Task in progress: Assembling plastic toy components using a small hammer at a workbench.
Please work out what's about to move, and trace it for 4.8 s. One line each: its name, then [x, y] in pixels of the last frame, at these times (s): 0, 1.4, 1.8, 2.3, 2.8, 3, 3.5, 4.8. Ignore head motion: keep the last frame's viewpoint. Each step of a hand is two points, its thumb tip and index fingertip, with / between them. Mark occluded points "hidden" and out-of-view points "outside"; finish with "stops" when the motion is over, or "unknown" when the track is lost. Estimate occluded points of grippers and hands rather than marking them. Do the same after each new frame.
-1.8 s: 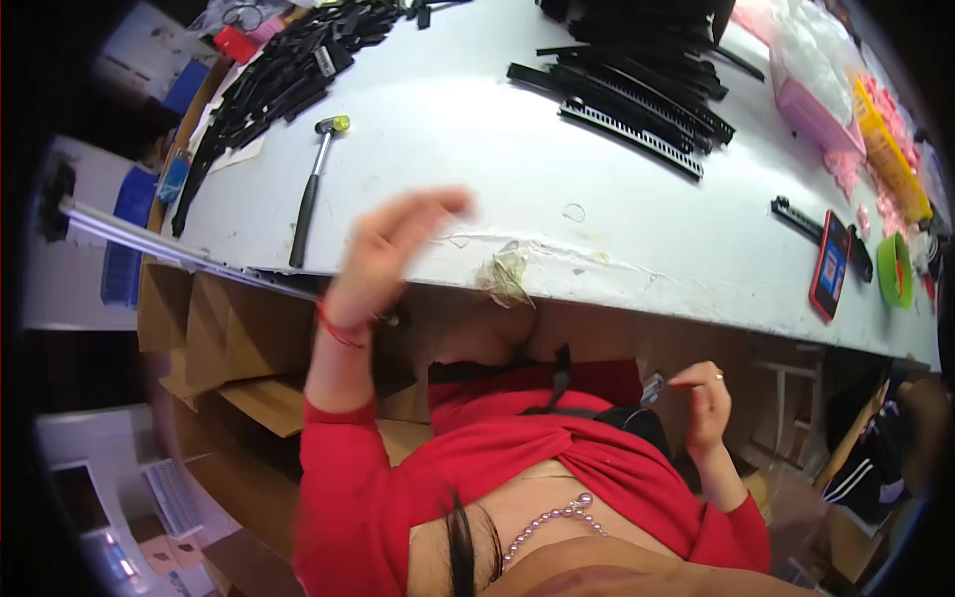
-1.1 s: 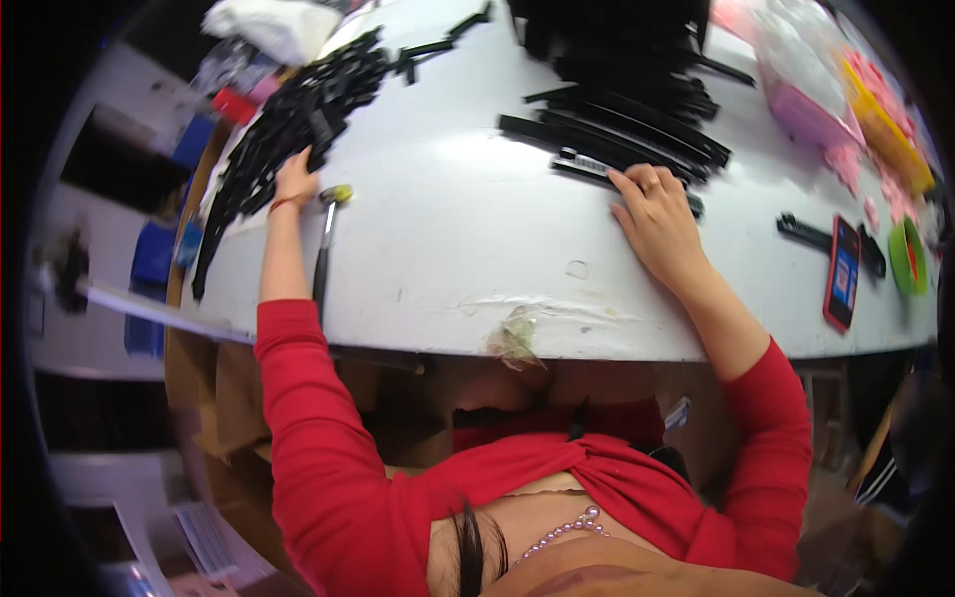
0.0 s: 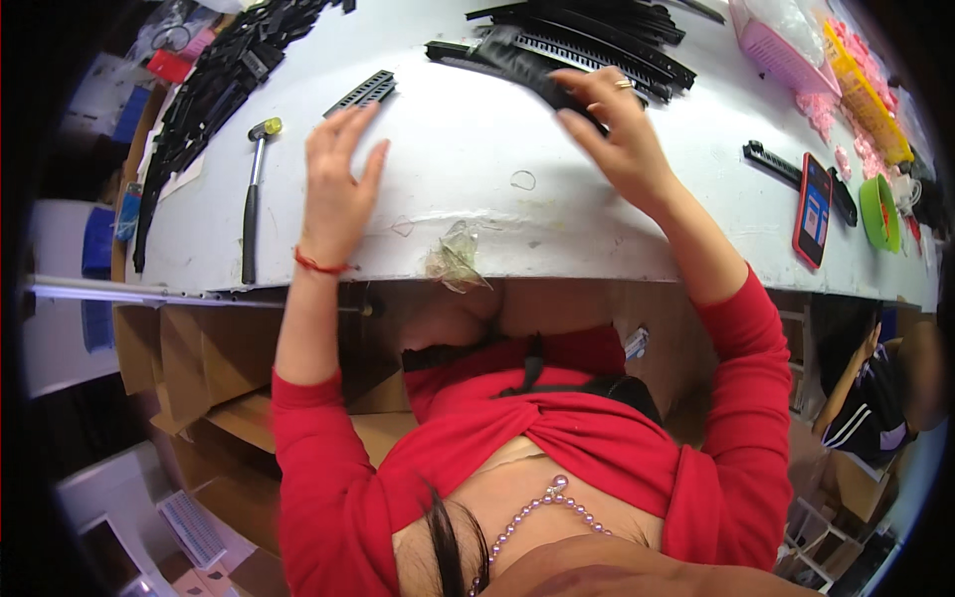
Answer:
short black slotted plastic piece: [373, 97] [389, 117] stops
long black slotted plastic rail: [548, 79] [604, 217] stops
long black slotted plastic rail: [515, 67] [536, 73] [568, 73] [540, 60] [600, 115] [603, 111] [574, 76] [563, 93]
right hand: [557, 117]/[551, 81] [536, 73]/[534, 66] [596, 88]/[597, 68] [544, 90]/[537, 93] [539, 73]/[524, 81] [558, 140]/[578, 94] [593, 87]/[589, 53] [648, 63]/[653, 48]

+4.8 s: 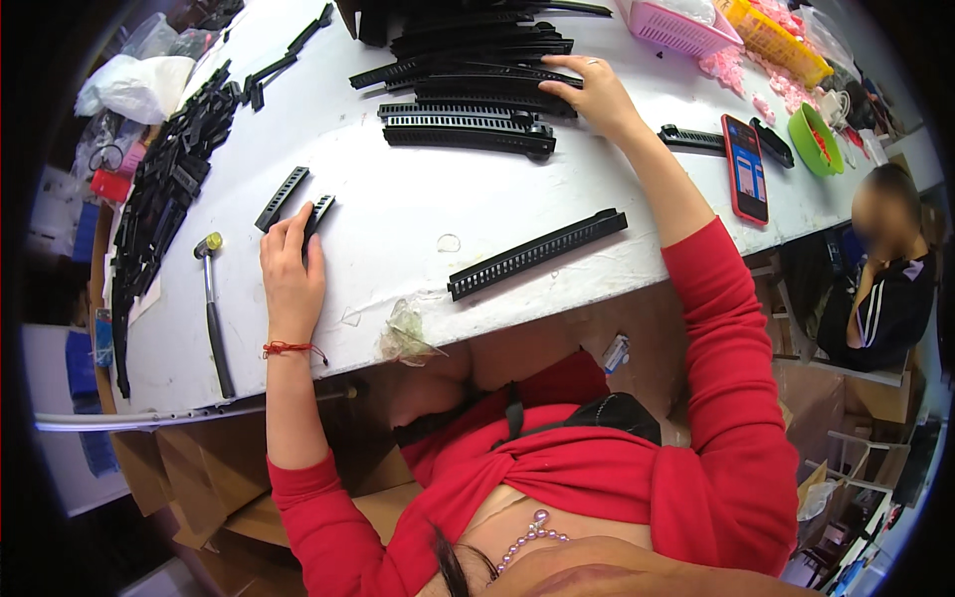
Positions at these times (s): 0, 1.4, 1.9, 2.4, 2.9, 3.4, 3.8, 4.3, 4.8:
short black slotted plastic piece: [316, 215] [316, 215] [316, 215] [316, 215] [316, 215] [316, 215] [316, 215] [321, 227] [363, 271]
long black slotted plastic rail: [445, 69] [445, 69] [450, 64] [450, 61] [455, 56] [480, 51] [481, 53] hidden hidden
left hand: [311, 241]/[308, 205] [312, 240]/[310, 204] [310, 240]/[309, 204] [310, 240]/[308, 205] [313, 240]/[312, 206] [313, 240]/[311, 205] [312, 238]/[310, 206] [323, 232]/[316, 213] [364, 276]/[365, 255]
right hand: [545, 84]/[546, 67] [533, 80]/[540, 67] [533, 62]/[536, 52] [516, 48]/[515, 43] [500, 49]/[502, 38] [550, 47]/[547, 39] [549, 57]/[544, 41] [504, 266]/[487, 243] [500, 285]/[479, 267]

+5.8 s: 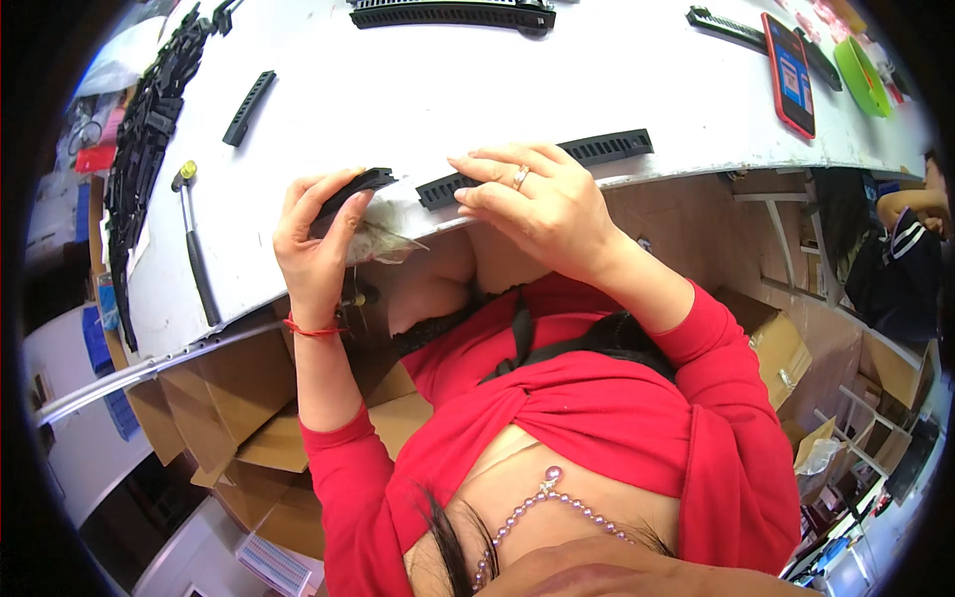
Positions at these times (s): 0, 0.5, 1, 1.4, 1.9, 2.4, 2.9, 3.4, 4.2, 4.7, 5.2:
small hammer with yellow tip and black grip: [191, 239] [191, 239] [191, 239] [191, 239] [195, 235] [220, 243] [332, 237] [284, 181] [290, 171] stops
short black slotted plastic piece: [355, 190] [363, 172] [363, 166] [370, 174] [356, 187] [362, 188] [361, 191] [365, 208] [347, 199] [344, 200] [340, 212]
long black slotted plastic rail: [534, 164] [529, 138] [524, 145] [520, 138] [521, 138] [528, 147] [522, 151] [523, 155] [509, 159] stops
left hand: [365, 197]/[358, 169] [377, 175]/[375, 152] [380, 169]/[381, 147] [383, 185]/[381, 156] [207, 251]/[194, 259] [246, 306]/[228, 267] [334, 314]/[315, 269] [291, 235]/[268, 199] [377, 198]/[380, 173] [377, 197]/[383, 170] [287, 191]/[268, 176]
right hand: [483, 208]/[477, 195] [461, 158]/[441, 141] [448, 154]/[431, 128] [439, 168]/[428, 144] [417, 172]/[410, 143] [423, 176]/[419, 155] [424, 174]/[419, 146] [427, 184]/[422, 156] [433, 182]/[430, 159] [426, 186]/[421, 161] [406, 188]/[402, 167]

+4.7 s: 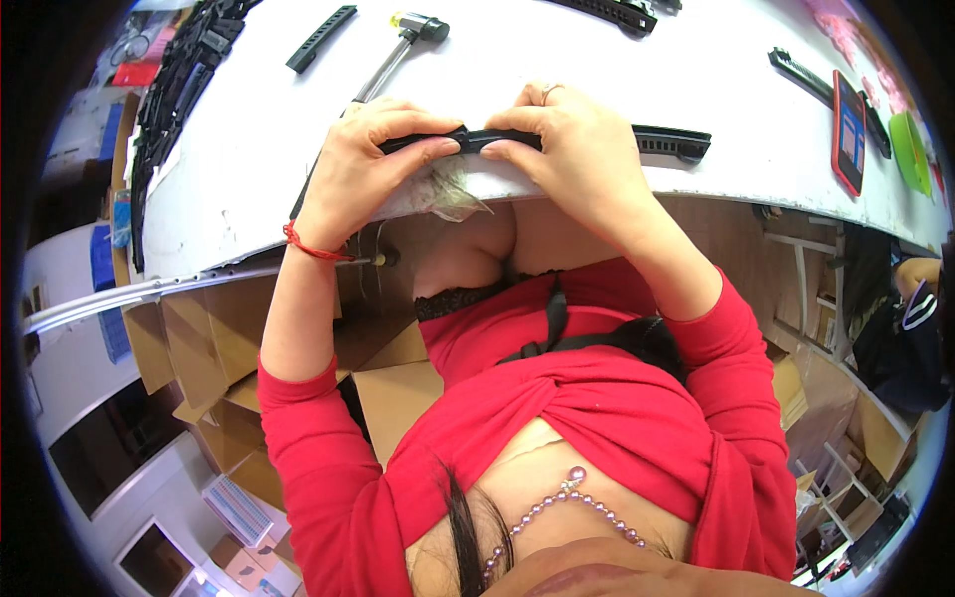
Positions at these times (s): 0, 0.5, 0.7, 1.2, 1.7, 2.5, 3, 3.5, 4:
small hammer with yellow tip and black grip: [363, 99] [363, 99] [354, 129] [320, 154] [247, 172] [267, 116] [250, 113] [251, 126] [251, 126]
short black slotted plastic piece: [419, 142] [414, 151] [419, 127] [415, 121] [416, 120] outside stops
short black slotted plastic piece: [321, 39] [321, 39] [321, 39] [321, 39] [321, 39] [321, 39] [321, 39] [341, 48] [378, 125]
long black slotted plastic rail: [588, 139] [590, 137] [596, 132] [592, 125] [589, 126] [752, 64] stops
long black slotted plastic rail: [582, 6] [582, 6] [582, 6] [582, 6] [582, 6] [582, 6] outside [541, 103] [545, 112]
left hand: [445, 150]/[456, 125] [346, 127]/[327, 109] [317, 182]/[306, 177] [314, 201]/[315, 169] [273, 263]/[232, 200] [289, 165]/[267, 127] [264, 146]/[247, 117] [341, 61]/[337, 39] [381, 132]/[388, 100]
right hand: [497, 150]/[496, 125] [476, 148]/[474, 127] [473, 132]/[474, 112] [468, 124]/[474, 102] [465, 121]/[473, 96] outside [570, 8]/outside [574, 120]/[564, 94] [525, 120]/[518, 98]

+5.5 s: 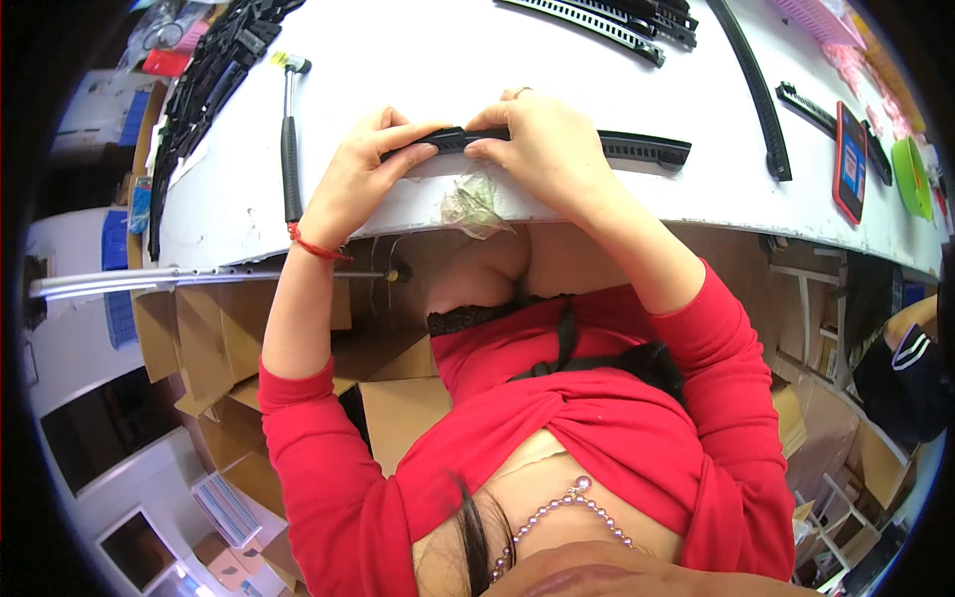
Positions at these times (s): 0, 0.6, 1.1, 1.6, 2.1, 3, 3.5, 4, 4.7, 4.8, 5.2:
small hammer with yellow tip and black grip: [289, 134] [289, 134] [330, 185] [321, 162] [299, 112] [304, 135] stops
short black slotted plastic piece: [421, 142] [420, 141] [415, 144] [436, 141] [732, 10] stops
short black slotted plastic piece: hidden hidden hidden hidden hidden hidden hidden [308, 26] [443, 67] [437, 84] [392, 101]
long black slotted plastic rail: [570, 145] [576, 141] [575, 144] [596, 138] [776, 91] [783, 107] stops
left hand: [426, 152]/[440, 127] [312, 139]/[281, 126] [334, 272]/[320, 213] [315, 247]/[296, 194] [316, 156]/[292, 125] [223, 98]/[196, 106] [243, 52]/[245, 60] [318, 24]/[314, 10] [440, 89]/[437, 62] [438, 102]/[437, 77] [384, 120]/[404, 103]
right hand: [478, 147]/[478, 127] [469, 145]/[474, 125] [465, 148]/[470, 127] [482, 138]/[487, 116] [746, 22]/[758, 24] [555, 57]/[547, 14] [542, 73]/[522, 35] [581, 33]/[589, 13] [538, 24]/[555, 3] [538, 27]/[548, 8] [557, 37]/[552, 7]

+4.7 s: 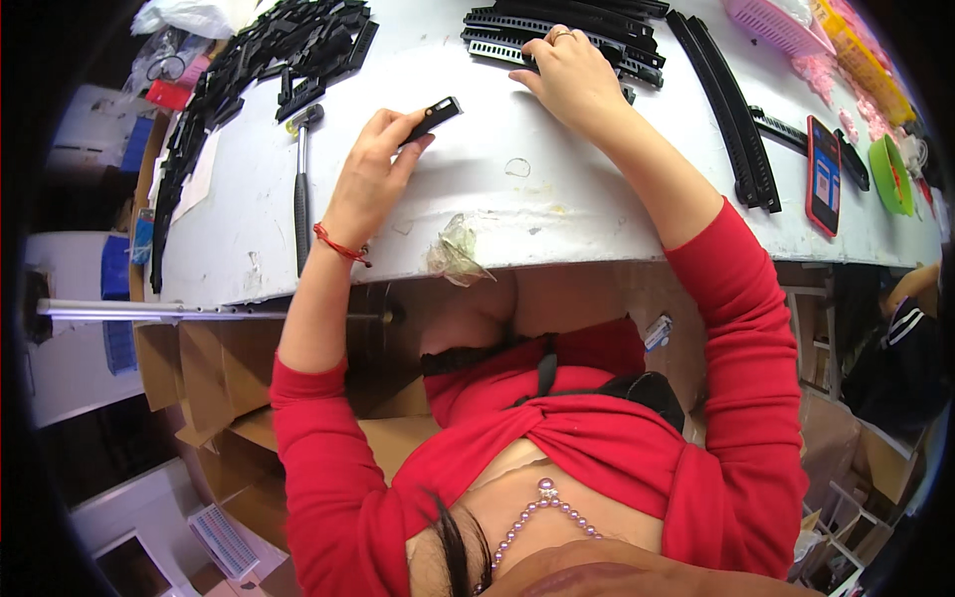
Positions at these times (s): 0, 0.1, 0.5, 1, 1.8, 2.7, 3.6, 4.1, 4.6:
small hammer with yellow tip and black grip: [301, 187] [301, 187] [301, 187] [301, 187] [301, 187] [301, 187] [344, 262] [288, 187] [305, 176]
short black slotted plastic piece: [427, 122] [422, 138] [381, 155] [386, 175] [390, 213] [400, 206] [389, 211] [408, 210] [721, 34]
long black slotted plastic rail: [551, 64] [549, 63] [551, 83] [541, 176] [542, 194] [538, 194] [535, 193] [553, 193] [777, 113]
left hand: [425, 143]/[422, 117] [423, 156]/[422, 132] [374, 174]/[393, 157] [388, 184]/[384, 154] [395, 222]/[397, 198] [407, 215]/[413, 193] [327, 326]/[311, 275] [295, 252]/[278, 214] [313, 212]/[296, 190]
right hand: [515, 74]/[531, 51] [515, 77]/[524, 57] [533, 86]/[527, 56] [512, 187]/[498, 169] [485, 204]/[485, 186] [451, 208]/[457, 189] [433, 213]/[440, 187] [462, 210]/[465, 181] [750, 72]/[756, 74]

